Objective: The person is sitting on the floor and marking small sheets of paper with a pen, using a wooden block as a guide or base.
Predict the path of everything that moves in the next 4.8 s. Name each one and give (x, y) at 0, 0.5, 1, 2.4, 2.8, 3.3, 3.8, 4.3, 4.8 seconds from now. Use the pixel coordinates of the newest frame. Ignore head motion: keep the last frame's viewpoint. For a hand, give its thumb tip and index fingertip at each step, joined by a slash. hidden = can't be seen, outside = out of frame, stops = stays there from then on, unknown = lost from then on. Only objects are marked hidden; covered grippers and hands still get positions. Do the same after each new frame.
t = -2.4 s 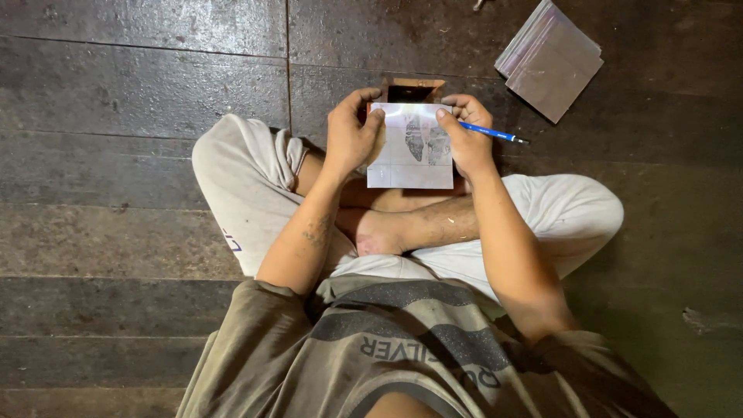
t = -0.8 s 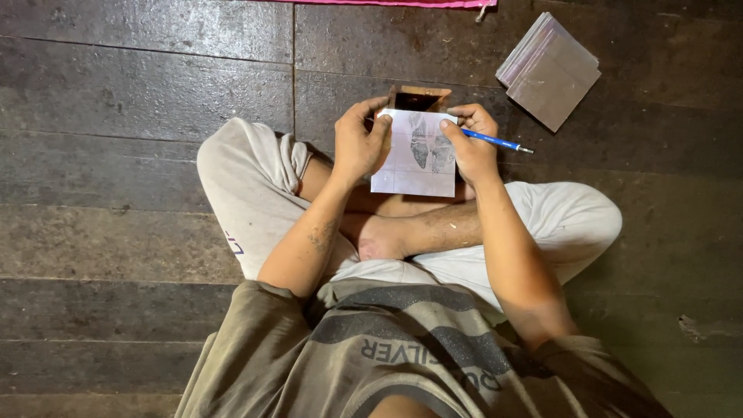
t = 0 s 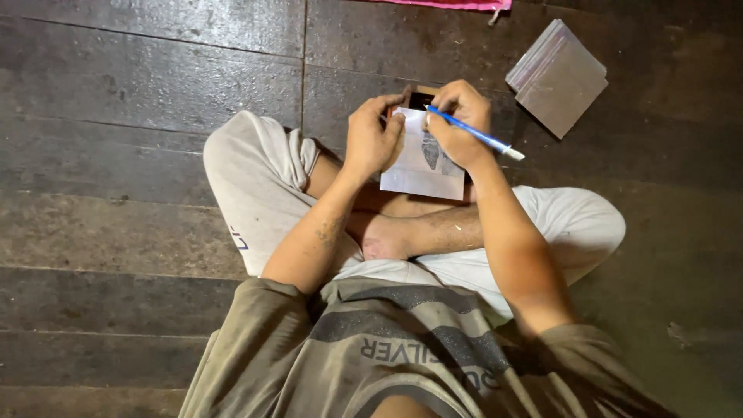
blue pencil: (474, 132) (463, 125) (462, 124) (504, 126) (511, 135) (513, 133) stops
right hand: (429, 113)/(442, 113) (424, 114)/(432, 113) (423, 114)/(431, 114) (458, 113)/(473, 113) (471, 120)/(479, 123) stops

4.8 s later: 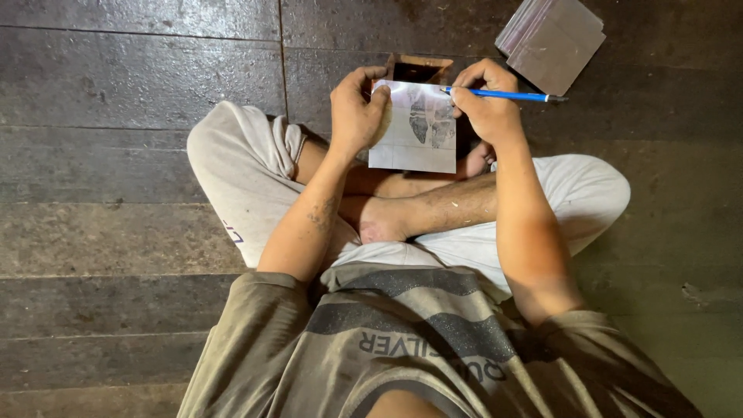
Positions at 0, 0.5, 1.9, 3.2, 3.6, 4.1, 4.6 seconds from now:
square pinkish metallic sheet with dark smudge: (413, 127) (414, 127) (440, 182) (434, 163) (442, 140) (448, 128) (462, 124)
blue pencil: (503, 94) (526, 109) (525, 203) (604, 186) (529, 212) (557, 191) (568, 192)
left hand: (383, 86)/(385, 71) (382, 87)/(387, 73) (395, 145)/(399, 128) (384, 129)/(384, 119) (380, 121)/(385, 111) (345, 97)/(352, 81) (340, 99)/(348, 84)
right hand: (454, 88)/(464, 91) (486, 81)/(488, 74) (447, 163)/(467, 171) (559, 139)/(570, 113) (471, 180)/(487, 156) (488, 158)/(498, 130) (500, 159)/(514, 132)

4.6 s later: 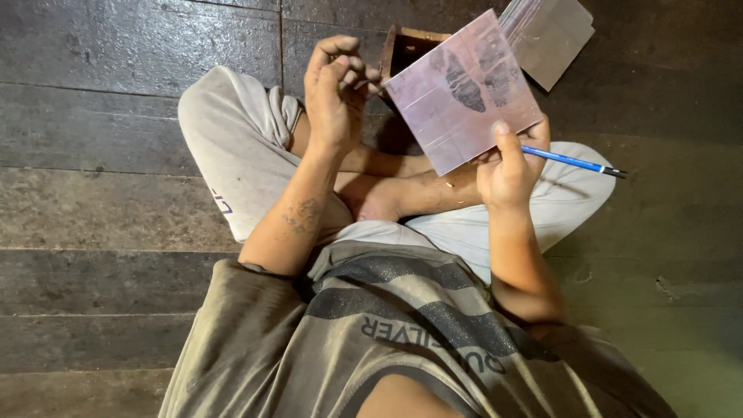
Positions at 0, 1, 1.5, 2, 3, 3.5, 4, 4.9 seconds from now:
square pinkish metallic sheet with dark smudge: (464, 92) (487, 74) (472, 86) (449, 89) (446, 90) (445, 111) (433, 111) (411, 108)
blue pencil: (565, 159) (554, 153) (553, 161) (550, 147) (547, 137) (553, 119) (532, 101) (494, 91)
hollow wooden box with peg handle: (412, 55) (412, 55) (411, 69) (396, 67) (398, 59) (398, 61) (410, 53) (414, 53)
left hand: (345, 62)/(353, 45) (410, 117)/(414, 97) (454, 67)/outside (441, 60)/(409, 54) (403, 36)/(414, 60) (380, 47)/(376, 43) (379, 73)/(367, 84) (382, 69)/(380, 64)
right hand: (500, 126)/(515, 100) (504, 109)/(519, 111) (489, 130)/(509, 123) (478, 128)/(496, 120) (477, 122)/(490, 112) (487, 105)/(490, 110) (470, 95)/(472, 98) (445, 80)/(446, 70)

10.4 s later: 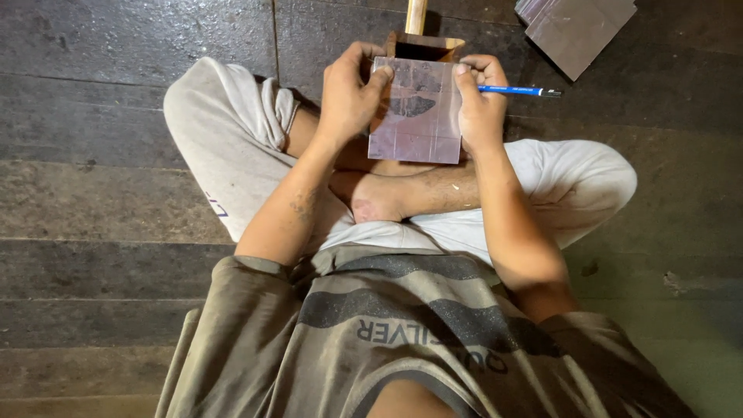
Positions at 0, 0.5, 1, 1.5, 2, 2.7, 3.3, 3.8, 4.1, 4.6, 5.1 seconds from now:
blue pencil: (512, 91) (455, 86) (463, 76) (460, 76) (460, 75) (459, 74) (482, 75) (508, 94) (511, 93) (515, 89) (515, 86)
right hand: (460, 67)/(462, 65) (405, 64)/(418, 70) (414, 65)/(425, 65) (409, 66)/(420, 68) (413, 63)/(425, 65) (409, 71)/(419, 69) (429, 54)/(443, 56) (470, 69)/(478, 77) (467, 69)/(480, 77) stops

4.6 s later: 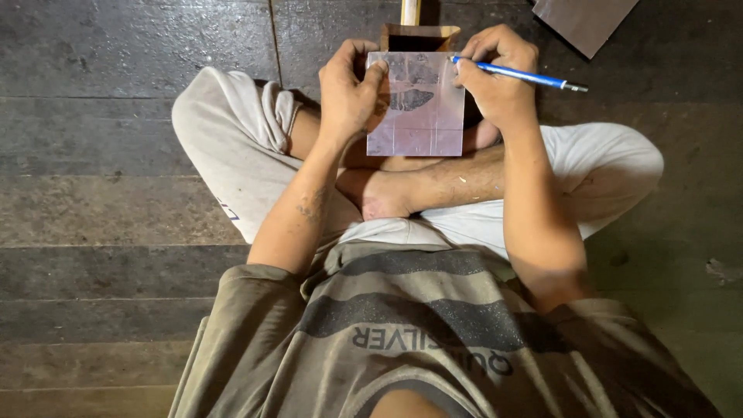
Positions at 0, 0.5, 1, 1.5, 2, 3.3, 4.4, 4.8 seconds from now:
square pinkish metallic sheet with dark smudge: (416, 104) (416, 104) (417, 105) (479, 78) (481, 104) (421, 117) stops
blue pencil: (517, 74) (517, 71) (547, 98) (594, 154) (616, 162) (525, 86) stops
hollow wooden box with peg handle: (418, 43) (418, 43) (418, 43) (418, 43) (407, 52) (427, 58) stops
left hand: (380, 60)/(377, 54) (382, 60)/(380, 55) (381, 61)/(378, 54) (395, 76)/(387, 73) (391, 41)/(386, 41) (387, 75)/(388, 63) (393, 77)/(390, 70) (394, 77)/(391, 71)
right hand: (462, 63)/(477, 64) (463, 61)/(477, 63) (506, 59)/(511, 52) (520, 113)/(534, 94) (535, 115)/(544, 88) (457, 83)/(463, 78) stops

